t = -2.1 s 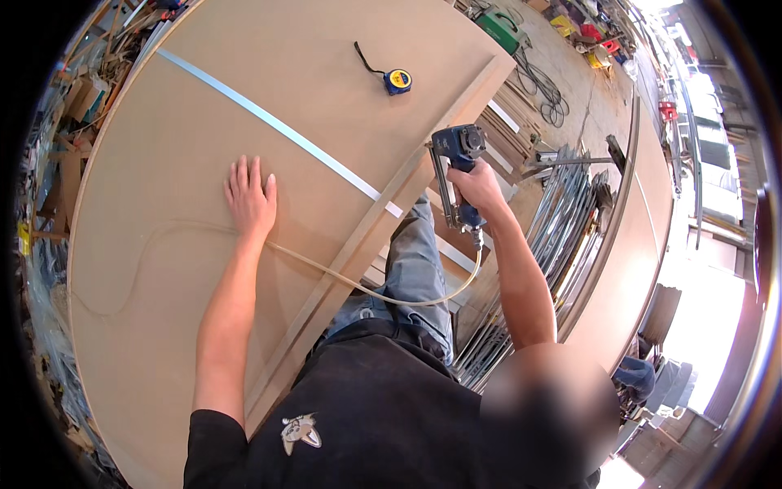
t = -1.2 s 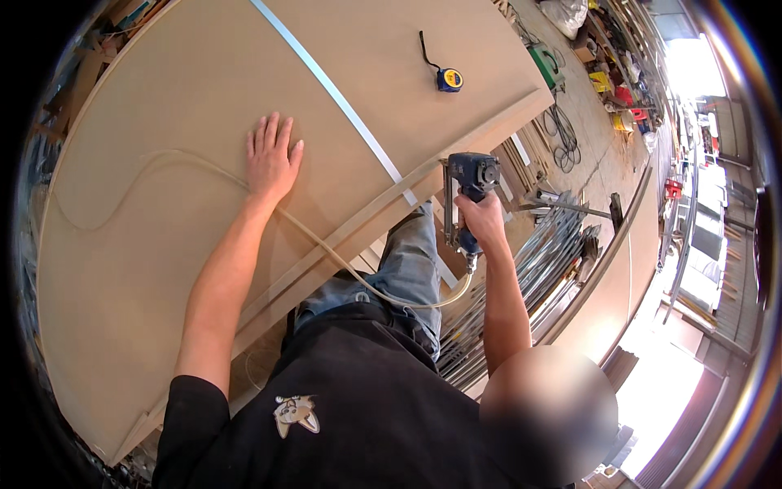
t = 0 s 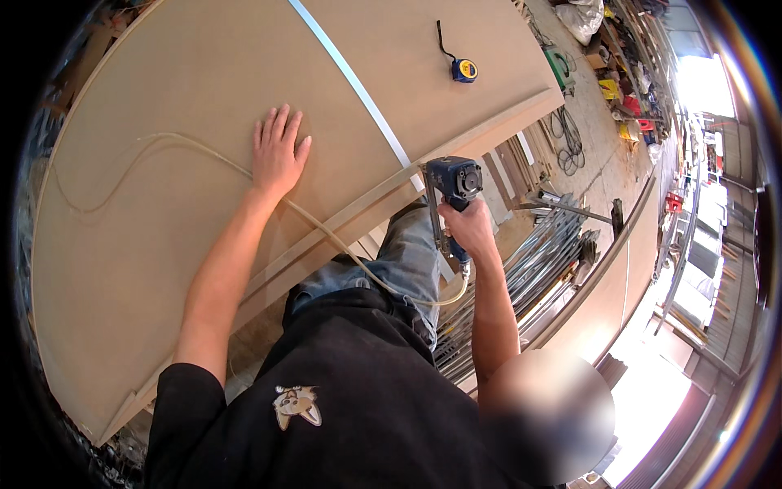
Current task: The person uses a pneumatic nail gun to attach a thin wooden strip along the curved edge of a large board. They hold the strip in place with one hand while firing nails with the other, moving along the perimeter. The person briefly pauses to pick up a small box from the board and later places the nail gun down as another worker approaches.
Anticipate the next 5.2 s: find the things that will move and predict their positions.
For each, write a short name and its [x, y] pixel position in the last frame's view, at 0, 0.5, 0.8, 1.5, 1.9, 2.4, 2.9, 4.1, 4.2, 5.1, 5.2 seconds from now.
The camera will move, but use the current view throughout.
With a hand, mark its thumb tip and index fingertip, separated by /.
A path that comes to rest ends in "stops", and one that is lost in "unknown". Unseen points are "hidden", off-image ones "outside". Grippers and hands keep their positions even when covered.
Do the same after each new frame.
blue pneumatic nail gun: [452, 192] [457, 209] [445, 207] [472, 192] [467, 152] [469, 175] [413, 136] [211, 201] [207, 206] [131, 338] [128, 342]
translucent air hose: [308, 216] [308, 216] [308, 216] [283, 208] [293, 231] [310, 197] [205, 158] [68, 175] [83, 164] [88, 337] [96, 345]
left hand: [305, 139]/[297, 111] [317, 213]/[310, 192] [323, 234]/[316, 219] [251, 299]/[232, 289] [252, 301]/[237, 295] [253, 303]/[239, 295] [240, 308]/[218, 307] [146, 359]/[147, 363] [145, 364]/[143, 372] [163, 350]/[150, 347] [164, 351]/[151, 348]
right hand: [442, 208]/[446, 210] [446, 225]/[453, 228] [437, 227]/[444, 221] [453, 211]/[462, 211] [461, 178]/[470, 175] [464, 196]/[469, 194] [413, 171]/[427, 150] [225, 215]/[226, 201] [220, 219]/[221, 205] [144, 346]/[144, 338] [143, 351]/[142, 342]

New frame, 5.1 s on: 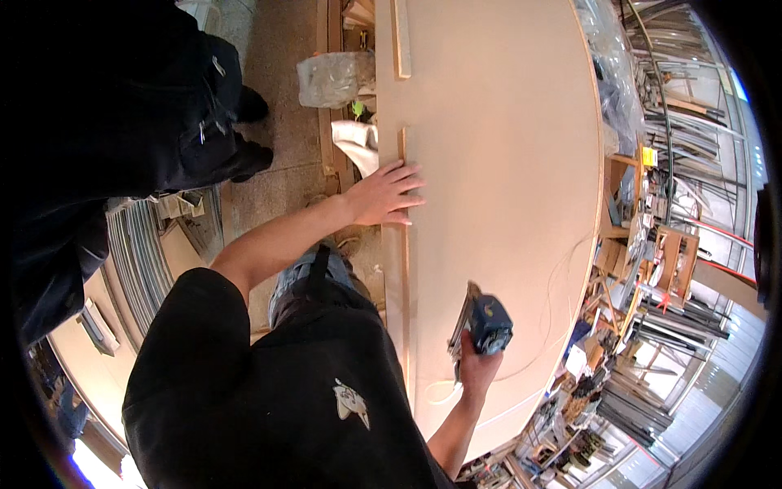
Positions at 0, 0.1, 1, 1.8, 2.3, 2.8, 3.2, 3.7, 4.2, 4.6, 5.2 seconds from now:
blue pneumatic nail gun: [484, 326] [485, 315] [453, 151] [453, 152] [489, 285] [422, 427] [383, 404] [405, 365] [405, 355] [401, 362] [378, 445]
translucent air hose: [538, 355] [528, 362] [469, 292] [460, 297] [426, 361] [455, 382] [438, 381] [452, 389] [473, 383] [464, 383] [418, 372]
left hand: [408, 223]/[422, 198] [407, 223]/[421, 200] [413, 229]/[427, 206] [409, 232]/[426, 210] [400, 229]/[418, 204] [391, 263]/[414, 253] [392, 279]/[407, 272] [396, 286]/[408, 277] [394, 289]/[408, 283] [393, 288]/[408, 282] [395, 346]/[410, 346]
right hand: [468, 331]/[468, 331] [466, 321]/[468, 323] [443, 162]/[450, 173] [441, 165]/[448, 175] [470, 287]/[468, 294] [412, 418]/[413, 419] [371, 404]/[370, 404] [391, 370]/[387, 372] [391, 356]/[387, 359] [390, 363]/[389, 362] [376, 438]/[369, 437]

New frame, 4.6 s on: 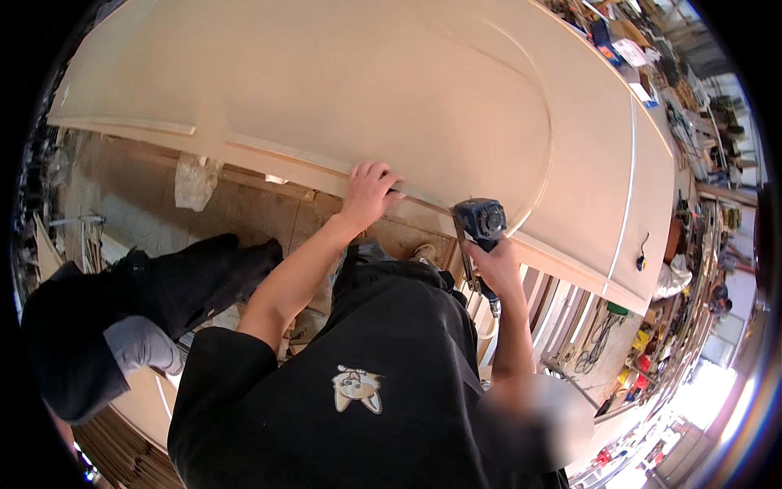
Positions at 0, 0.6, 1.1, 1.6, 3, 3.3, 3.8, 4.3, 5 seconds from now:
blue pneumatic nail gun: [479, 230] [567, 309] [561, 280] [560, 267] [594, 289] [586, 288] [572, 281] [563, 279] [555, 274]
translucent air hose: [545, 177] [516, 215] [532, 219] [532, 210] [523, 212] [530, 218] [533, 215] [540, 216] [552, 210]
left hand: [399, 196]/[398, 179] [472, 223]/[480, 209] [488, 229]/[494, 218] [483, 227]/[489, 214] [436, 209]/[435, 194] [439, 211]/[439, 196] [444, 213]/[445, 199] [447, 216]/[450, 202] [479, 253]/[482, 245]
right hand: [467, 243]/[476, 241] [558, 306]/[554, 312] [553, 283]/[547, 290] [554, 274]/[550, 278] [586, 290]/[582, 296] [578, 290]/[573, 295] [562, 285]/[559, 289] [554, 282]/[549, 288] [543, 277]/[539, 285]

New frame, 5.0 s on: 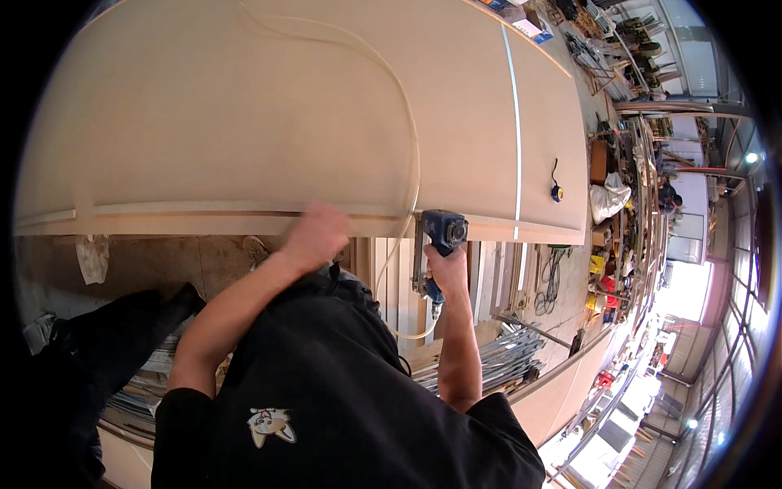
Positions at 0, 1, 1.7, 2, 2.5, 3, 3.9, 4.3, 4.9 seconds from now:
blue pneumatic nail gun: [441, 238] [392, 233] [331, 223] [311, 219] [282, 209] [259, 197] [220, 186] [200, 182] [172, 183]
translucent air hose: [417, 171] [169, 252] [160, 244] [159, 243] [164, 240] [129, 247] [135, 235] [136, 230] [138, 227]
left hand: [343, 243]/[345, 234] [156, 231]/[146, 223] [150, 221]/[135, 205] [152, 221]/[137, 206] [155, 220]/[140, 204] [115, 225]/[100, 216] [124, 224]/[111, 215] [127, 222]/[113, 212] [132, 220]/[118, 213]
right hand: [427, 246]/[428, 255] [381, 245]/[386, 251] [320, 242]/[332, 241] [303, 239]/[318, 238] [274, 229]/[289, 220] [254, 219]/[268, 213] [218, 207]/[233, 209] [202, 203]/[213, 206] [175, 200]/[187, 202]

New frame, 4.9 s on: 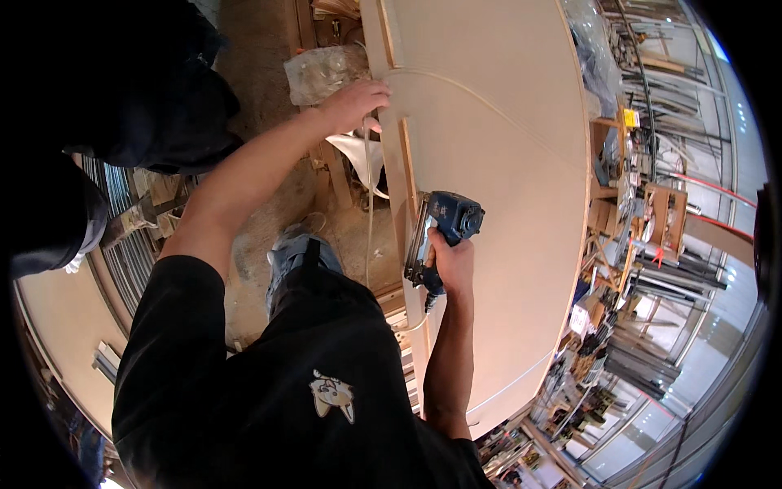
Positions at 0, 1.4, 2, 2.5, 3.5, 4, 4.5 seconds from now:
blue pneumatic nail gun: [447, 226] [452, 222] [456, 196] [454, 176] [482, 226] [485, 291] [497, 380]
translucent air hose: [368, 137] [371, 136] [374, 134] [373, 141] [413, 97] [456, 69] [456, 69]
left hand: [376, 128]/[383, 105] [376, 128]/[384, 107] [378, 129]/[385, 107] [378, 135]/[380, 116] [407, 115]/[410, 86] [371, 64]/[398, 46] [373, 127]/[388, 117]
right hand: [431, 231]/[430, 244] [436, 227]/[435, 243] [438, 204]/[438, 214] [436, 186]/[438, 193] [476, 223]/[474, 228] [474, 289]/[472, 293] [478, 373]/[479, 381]

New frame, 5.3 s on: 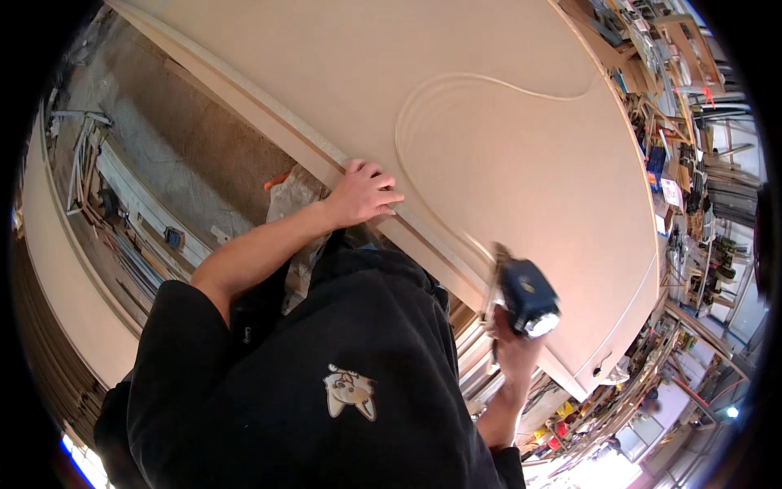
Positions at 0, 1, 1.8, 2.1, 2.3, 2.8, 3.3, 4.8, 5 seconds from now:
blue pneumatic nail gun: [524, 297] [434, 222] [446, 226] [458, 222] [454, 227] [360, 245] [336, 245] [263, 165] [261, 160]
translucent air hose: [398, 147] [398, 147] [398, 147] [398, 147] [398, 147] [321, 124] [331, 130] [324, 107] [327, 105]
left hand: [388, 214]/[396, 199] [399, 207]/[406, 202] [338, 167]/[305, 130] [338, 168]/[308, 133] [336, 178]/[319, 140] [204, 118]/[203, 98] [177, 35]/[185, 19] stops
right hand: [500, 307]/[514, 295] [421, 243]/[433, 242] [427, 246]/[436, 240] [436, 236]/[443, 241] [434, 238]/[441, 244] [330, 247]/[348, 259] [317, 228]/[320, 239] [240, 153]/[247, 161] [238, 149]/[244, 160]

